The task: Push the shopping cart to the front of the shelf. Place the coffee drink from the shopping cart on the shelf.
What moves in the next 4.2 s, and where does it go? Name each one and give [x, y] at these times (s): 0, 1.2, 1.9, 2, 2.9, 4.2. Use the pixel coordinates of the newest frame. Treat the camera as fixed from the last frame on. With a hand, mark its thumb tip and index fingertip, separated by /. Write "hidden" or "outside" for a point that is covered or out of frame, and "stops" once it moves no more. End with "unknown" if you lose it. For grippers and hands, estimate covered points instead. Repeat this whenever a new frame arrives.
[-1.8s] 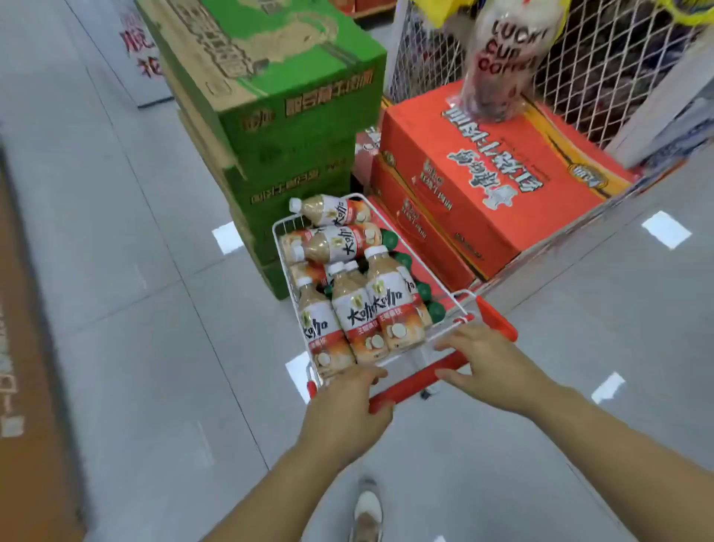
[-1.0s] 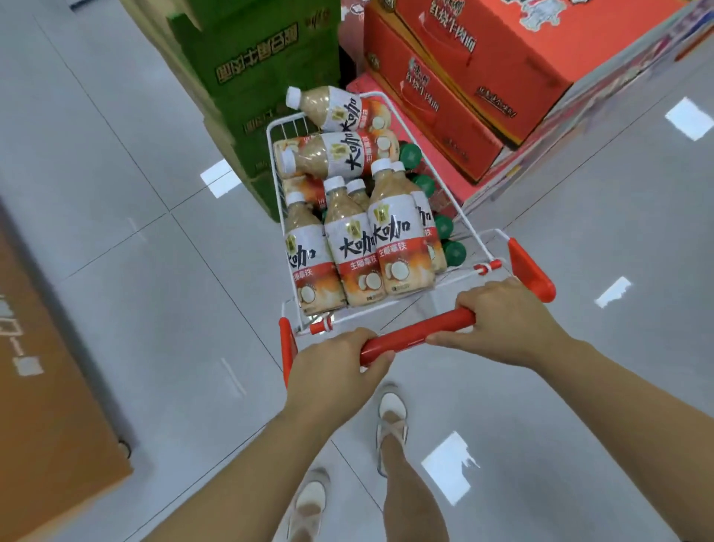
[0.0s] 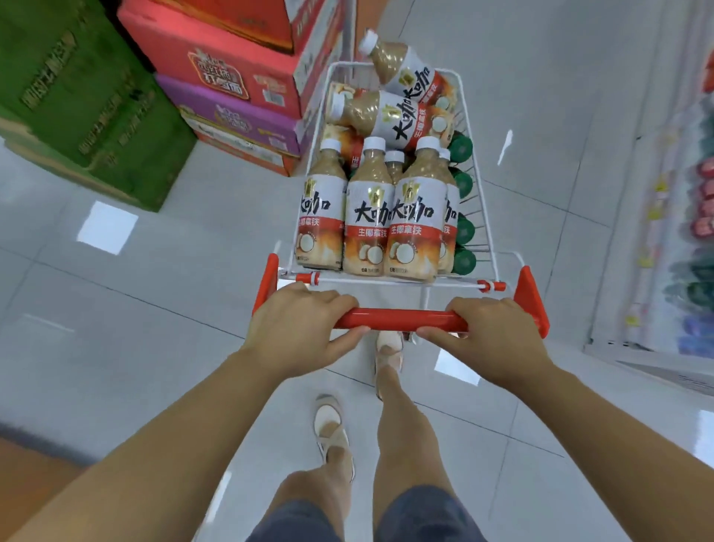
white wire shopping cart with red handle: [396, 201] outside outside outside outside outside
coconut latte bottle with white cap: [369, 210] [369, 210] [369, 210] [369, 210] [369, 210] outside
coconut latte bottle with white cap: [418, 212] [418, 212] [418, 212] [418, 212] [418, 212] outside
left hand: [369, 322]/[351, 311] [685, 44]/[646, 60] outside outside outside outside
right hand: [422, 331]/[444, 325] outside outside outside outside outside

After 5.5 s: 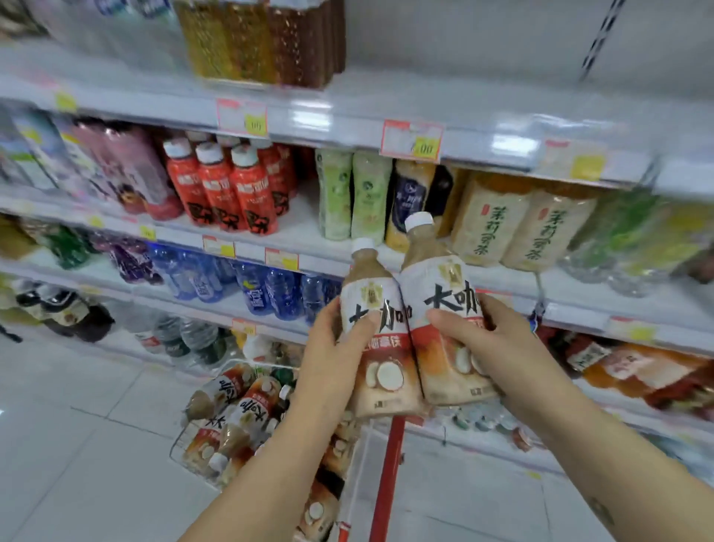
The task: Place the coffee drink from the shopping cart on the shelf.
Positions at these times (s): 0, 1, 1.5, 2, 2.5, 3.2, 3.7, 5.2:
coconut latte bottle with white cap: [377, 333] [412, 34] [409, 46] [406, 49] [404, 54] [406, 24] outside outside
coconut latte bottle with white cap: [444, 315] [487, 34] [466, 44] [458, 45] [449, 52] [446, 22] outside outside
coconut latte bottle with white cap: [248, 419] hidden hidden hidden hidden hidden hidden [262, 410]
left hand: [381, 309]/[361, 292] outside [425, 40]/outside [415, 73]/[389, 48] [417, 53]/[400, 41] [419, 41]/[418, 21] [335, 207]/[343, 187] [247, 423]/[268, 385]
right hand: [422, 316]/[432, 304] outside [434, 33]/outside [430, 67]/[467, 41] [430, 51]/[461, 31] [433, 43]/[443, 46] [358, 226]/[351, 221] [328, 413]/[351, 411]

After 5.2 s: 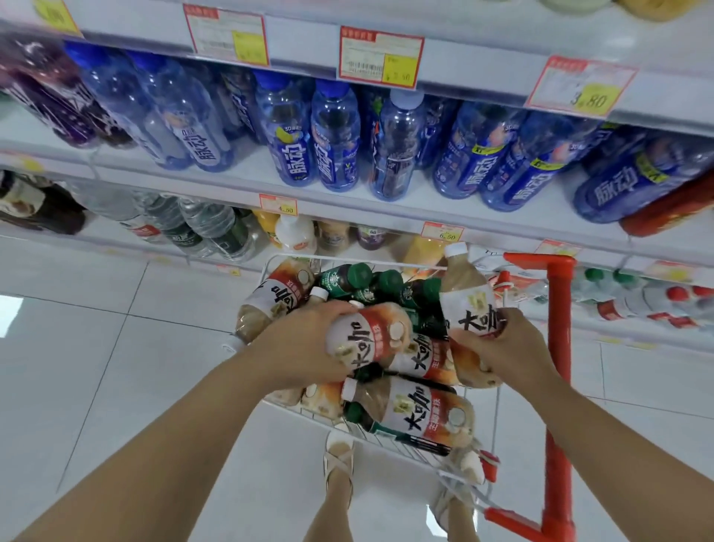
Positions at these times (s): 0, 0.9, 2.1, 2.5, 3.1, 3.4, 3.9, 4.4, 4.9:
coconut latte bottle with white cap: [359, 338] [421, 307] [523, 263] hidden hidden hidden hidden hidden hidden
coconut latte bottle with white cap: [472, 316] [490, 302] [681, 287] hidden hidden hidden hidden hidden hidden
left hand: [351, 366]/[363, 303] [390, 306]/[362, 307] [535, 268]/[467, 227] unknown
right hand: [451, 331]/[479, 324] [462, 314]/[483, 312] [566, 294]/[574, 293] unknown

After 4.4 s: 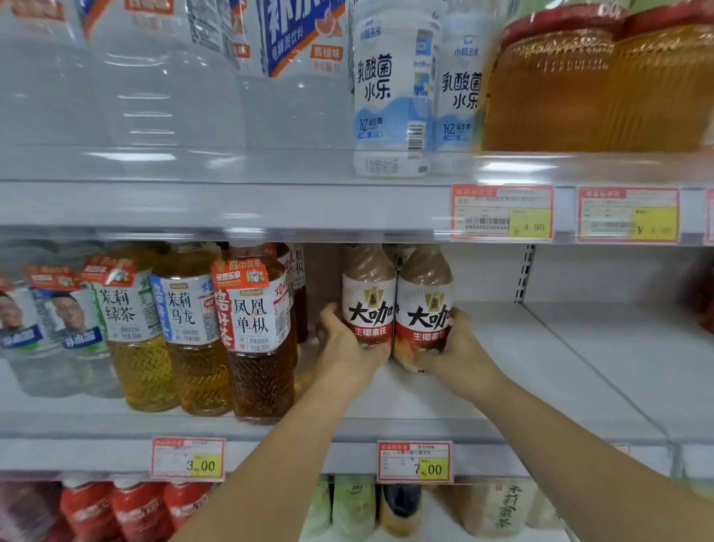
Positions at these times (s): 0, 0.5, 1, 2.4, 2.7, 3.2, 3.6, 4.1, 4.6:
coconut latte bottle with white cap: [368, 302] [358, 289] [356, 286] hidden hidden hidden hidden [360, 278] [360, 278]
coconut latte bottle with white cap: [424, 307] [405, 292] [402, 289] hidden hidden hidden hidden [404, 272] [404, 272]
coconut latte bottle with white cap: hidden hidden hidden outside outside outside outside outside [482, 393]
coconut latte bottle with white cap: hidden hidden hidden outside outside outside outside outside [592, 413]
left hand: [388, 337]/[335, 299] [378, 320]/[343, 294] [369, 319]/[343, 292] outside outside outside outside outside [509, 392]/[493, 338]
right hand: [400, 351]/[432, 310] [386, 323]/[414, 299] [385, 320]/[412, 299] outside outside outside outside outside [519, 445]/[591, 364]

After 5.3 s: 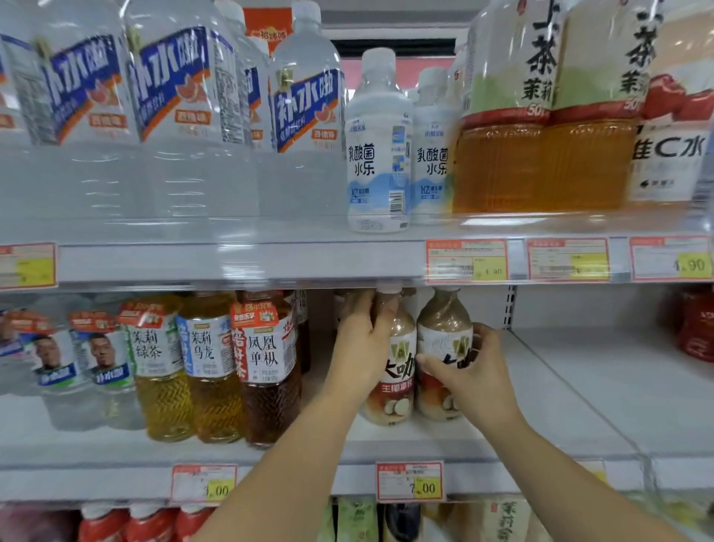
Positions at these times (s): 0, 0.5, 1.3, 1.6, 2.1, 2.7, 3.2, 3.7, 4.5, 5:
coconut latte bottle with white cap: [392, 358] [367, 349] [353, 339] [356, 338] [353, 319] stops
coconut latte bottle with white cap: [444, 355] [421, 349] [403, 340] [406, 338] [403, 310] stops
coconut latte bottle with white cap: outside outside outside outside outside outside outside outside outside [486, 427]
coconut latte bottle with white cap: outside outside outside outside outside outside outside outside outside [399, 404]
left hand: [391, 296]/[393, 285] [376, 387]/[338, 329] [362, 371]/[333, 331] [364, 371]/[338, 332] [339, 530]/[353, 493] outside outside outside outside [428, 411]/[391, 392]
right hand: [416, 356]/[458, 322] [415, 394]/[430, 347] [388, 376]/[412, 340] [389, 375]/[415, 340] outside/[393, 520] outside outside outside outside [462, 411]/[467, 403]

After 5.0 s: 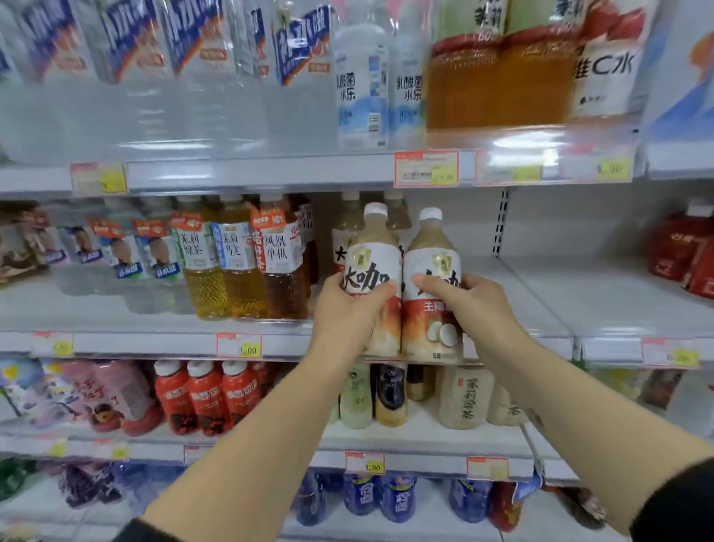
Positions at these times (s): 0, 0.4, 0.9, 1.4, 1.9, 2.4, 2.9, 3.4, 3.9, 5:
coconut latte bottle with white cap: [432, 291] [397, 252] [392, 259] [391, 259] [385, 259] hidden hidden hidden hidden hidden
coconut latte bottle with white cap: [373, 279] [349, 252] [347, 255] [345, 256] [340, 258] hidden hidden hidden hidden hidden
left hand: [392, 281]/[369, 274] [374, 256]/[337, 236] [369, 272]/[328, 245] [367, 294]/[324, 242] [355, 302]/[311, 255] outside outside outside outside outside
right hand: [414, 278]/[424, 280] [379, 248]/[401, 233] [373, 270]/[395, 248] [373, 299]/[400, 259] [387, 313]/[404, 278] outside outside outside outside outside

